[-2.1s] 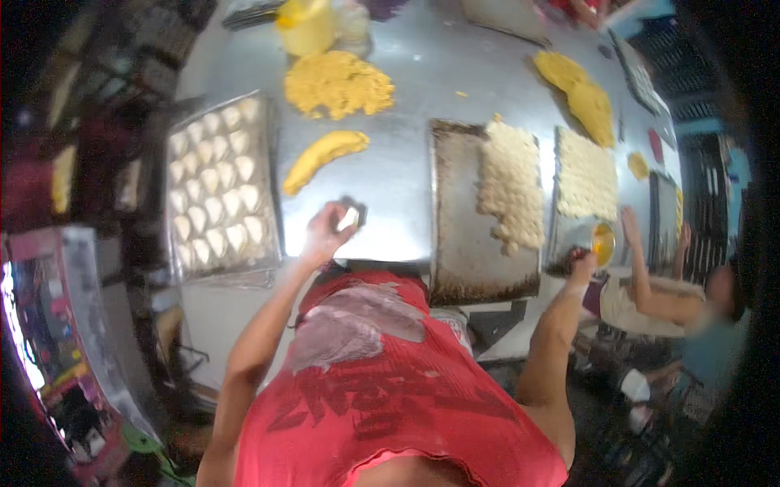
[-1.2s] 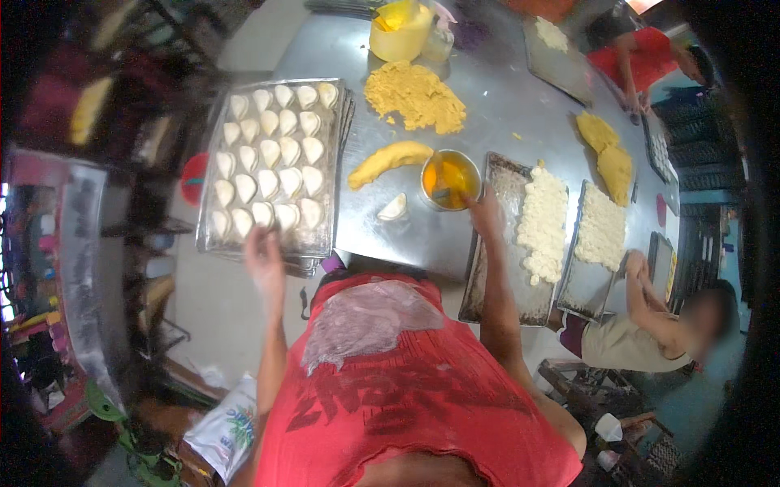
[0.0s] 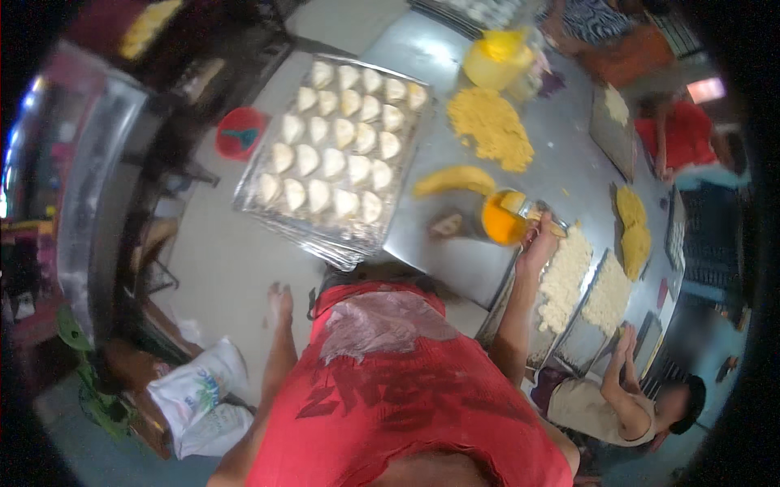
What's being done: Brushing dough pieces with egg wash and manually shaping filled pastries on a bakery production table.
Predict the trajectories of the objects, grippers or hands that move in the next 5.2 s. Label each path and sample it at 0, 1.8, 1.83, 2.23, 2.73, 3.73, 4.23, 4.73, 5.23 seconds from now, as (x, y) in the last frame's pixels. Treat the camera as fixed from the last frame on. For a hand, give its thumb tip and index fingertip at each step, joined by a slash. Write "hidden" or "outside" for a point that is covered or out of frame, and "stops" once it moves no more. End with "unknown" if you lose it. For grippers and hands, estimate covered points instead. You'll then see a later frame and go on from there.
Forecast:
pastry brush: (531, 213) (382, 93) (406, 73) (427, 64) (391, 119) (500, 219) (476, 185) (335, 149) (384, 125)
left hand: (284, 285)/(274, 282) (245, 285)/(245, 284) (246, 285)/(246, 284) (242, 271)/(242, 271) (253, 295)/(253, 294) (279, 290)/(276, 288) (269, 277)/(267, 276) (258, 308)/(261, 307) (270, 298)/(271, 296)
right hand: (542, 210)/(534, 212) (366, 96)/(372, 99) (387, 76)/(391, 79) (411, 65)/(413, 67) (391, 131)/(388, 120) (511, 214)/(516, 217) (497, 193)/(488, 187) (329, 135)/(342, 134) (381, 118)/(384, 127)

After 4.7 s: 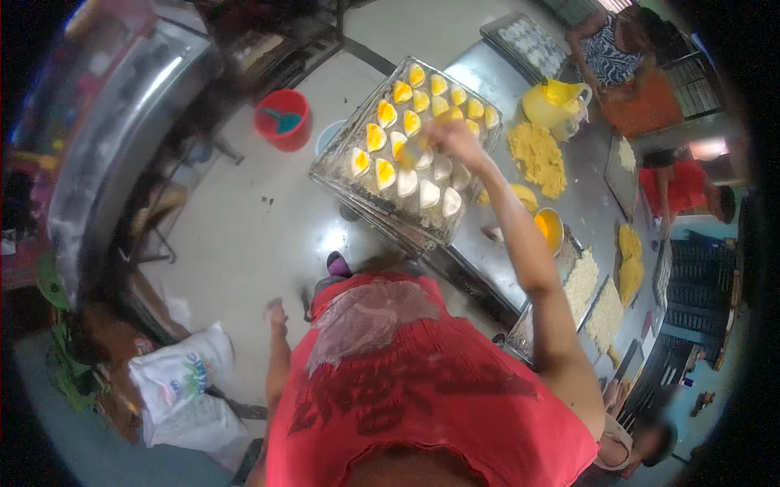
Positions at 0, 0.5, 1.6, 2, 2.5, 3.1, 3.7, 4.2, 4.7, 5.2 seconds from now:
pastry brush: (420, 145) (462, 135) (509, 138) (441, 123) (557, 232) (551, 230) stops
baking tray full of half-moon pastries: (413, 146) (413, 146) (413, 146) (413, 146) (413, 146) (424, 141) (441, 158) (344, 46) outside outside
left hand: (279, 296)/(280, 295) (297, 286)/(296, 285) (288, 281)/(287, 279) (285, 286)/(284, 284) (297, 230)/(292, 227) (340, 159)/(333, 146) (365, 155)/(364, 162) (264, 86)/(268, 90) (231, 9)/(230, 9) outside
right hand: (430, 129)/(433, 133) (469, 128)/(464, 136) (515, 127)/(513, 135) (445, 114)/(441, 122) (572, 229)/(563, 223) (483, 215)/(477, 212) (512, 217)/(492, 210) (458, 89)/(449, 104) outside outside

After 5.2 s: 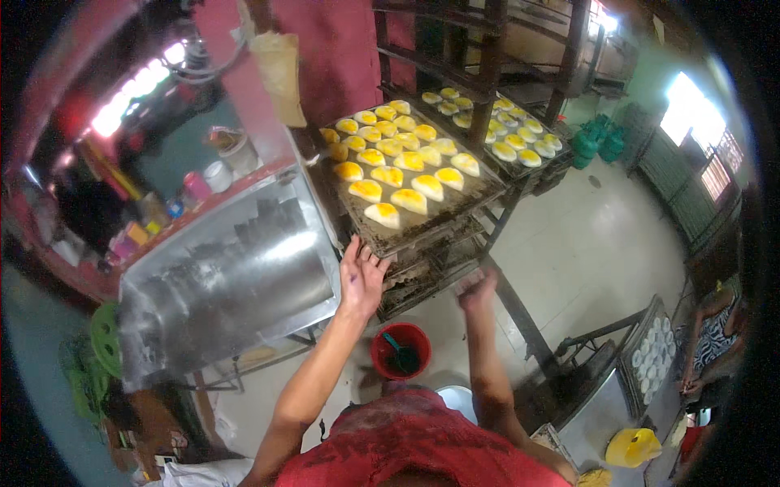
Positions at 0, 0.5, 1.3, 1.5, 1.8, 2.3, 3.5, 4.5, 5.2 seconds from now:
baking tray full of half-moon pastries: (397, 168) (380, 164) (396, 165) (396, 165) (396, 165) (396, 165) (396, 165) hidden hidden
folded half-moon pastry: outside outside outside outside outside outside hidden (540, 440) (540, 440)
left hand: (356, 241)/(366, 235) (278, 366)/(285, 357) (331, 403)/(346, 396) (331, 433)/(358, 425) (343, 455)/(364, 450) outside outside outside outside
right hand: (488, 261)/(472, 260) (429, 209)/(408, 194) (358, 405)/(366, 384) (399, 442)/(404, 433) outside outside outside outside outside

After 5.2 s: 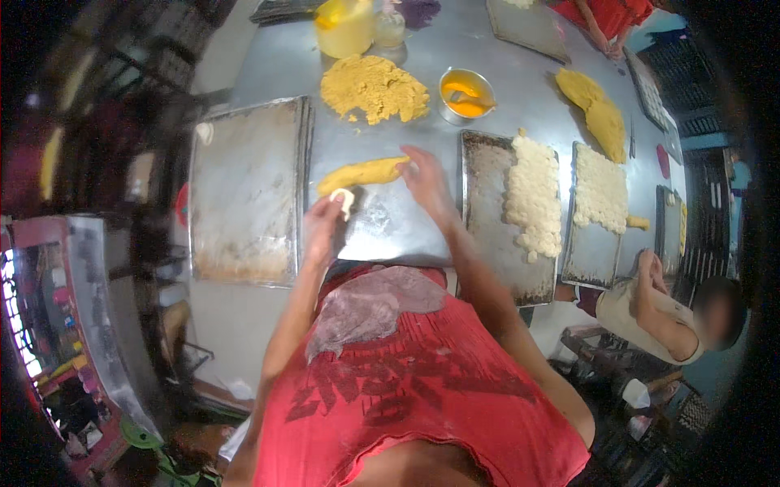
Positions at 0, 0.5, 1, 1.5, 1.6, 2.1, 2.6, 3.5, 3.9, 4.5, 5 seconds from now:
white pastry dough piece: (342, 201) (352, 213) (370, 222) (382, 214) (387, 213) (401, 217) (390, 229) (313, 210) (216, 130) stops
left hand: (343, 198)/(348, 200) (352, 216)/(353, 206) (368, 215)/(374, 209) (375, 212)/(380, 201) (383, 218)/(386, 203) (393, 221)/(396, 213) (380, 220)/(378, 208) (317, 233)/(305, 216) (205, 224)/(202, 216) (344, 206)/(342, 186) (419, 228)/(416, 205)
right hand: (399, 170)/(397, 160) (415, 160)/(418, 146) (381, 216)/(380, 207) (389, 215)/(388, 204) (395, 215)/(395, 203) (409, 221)/(406, 215) (384, 182)/(385, 181) (312, 214)/(318, 197) (226, 132)/(228, 119) (456, 245)/(456, 238) (451, 212)/(451, 203)

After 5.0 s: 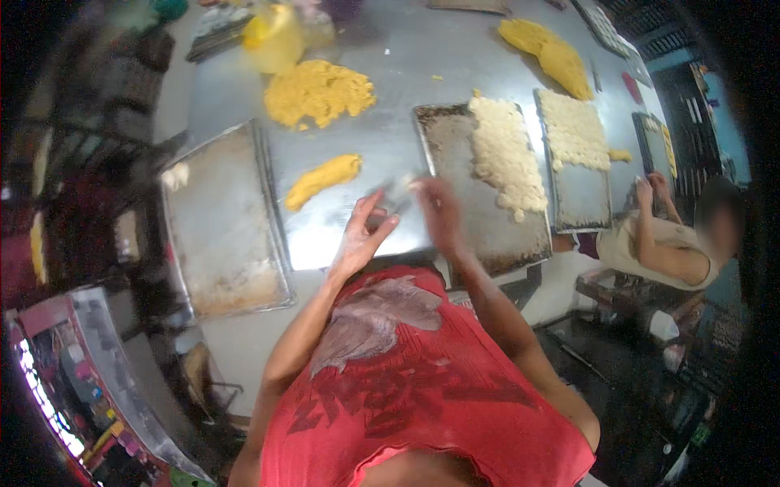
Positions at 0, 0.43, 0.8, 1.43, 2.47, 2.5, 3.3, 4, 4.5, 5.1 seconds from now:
white pastry dough piece: (414, 185) (288, 239) (310, 227) (365, 214) (372, 218) (371, 217) (374, 233) (193, 161) stops
left hand: (391, 216)/(382, 195) (292, 236)/(296, 227) (312, 226)/(314, 217) (365, 216)/(366, 201) (369, 220)/(370, 211) (366, 219)/(366, 210) (373, 240)/(370, 227) (218, 284)/(214, 277) (297, 231)/(296, 220) (343, 225)/(345, 219)
right hand: (419, 192)/(417, 183) (352, 164)/(347, 152) (369, 161)/(369, 149) (372, 215)/(369, 204) (375, 201)/(375, 203) (372, 194)/(375, 196) (392, 230)/(390, 214) (202, 158)/(203, 148) (421, 231)/(421, 228) (361, 195)/(358, 181)

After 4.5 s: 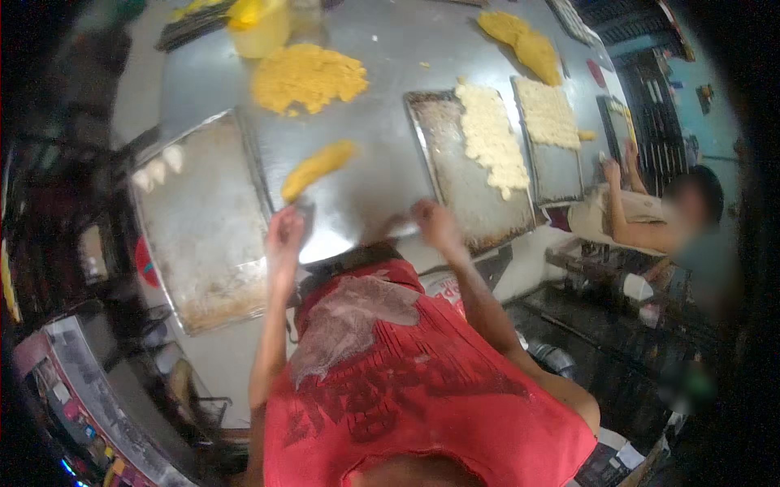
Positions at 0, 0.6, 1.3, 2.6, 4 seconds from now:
white pastry dough piece: hidden (356, 208) (318, 207) (368, 202) (318, 230)
left hand: (305, 220)/(300, 208) (356, 211)/(354, 206) (321, 209)/(324, 203) (358, 207)/(358, 198) (323, 248)/(310, 239)
right hand: (421, 216)/(420, 213) (369, 181)/(364, 167) (372, 151)/(365, 145) (379, 206)/(376, 197) (318, 228)/(316, 211)

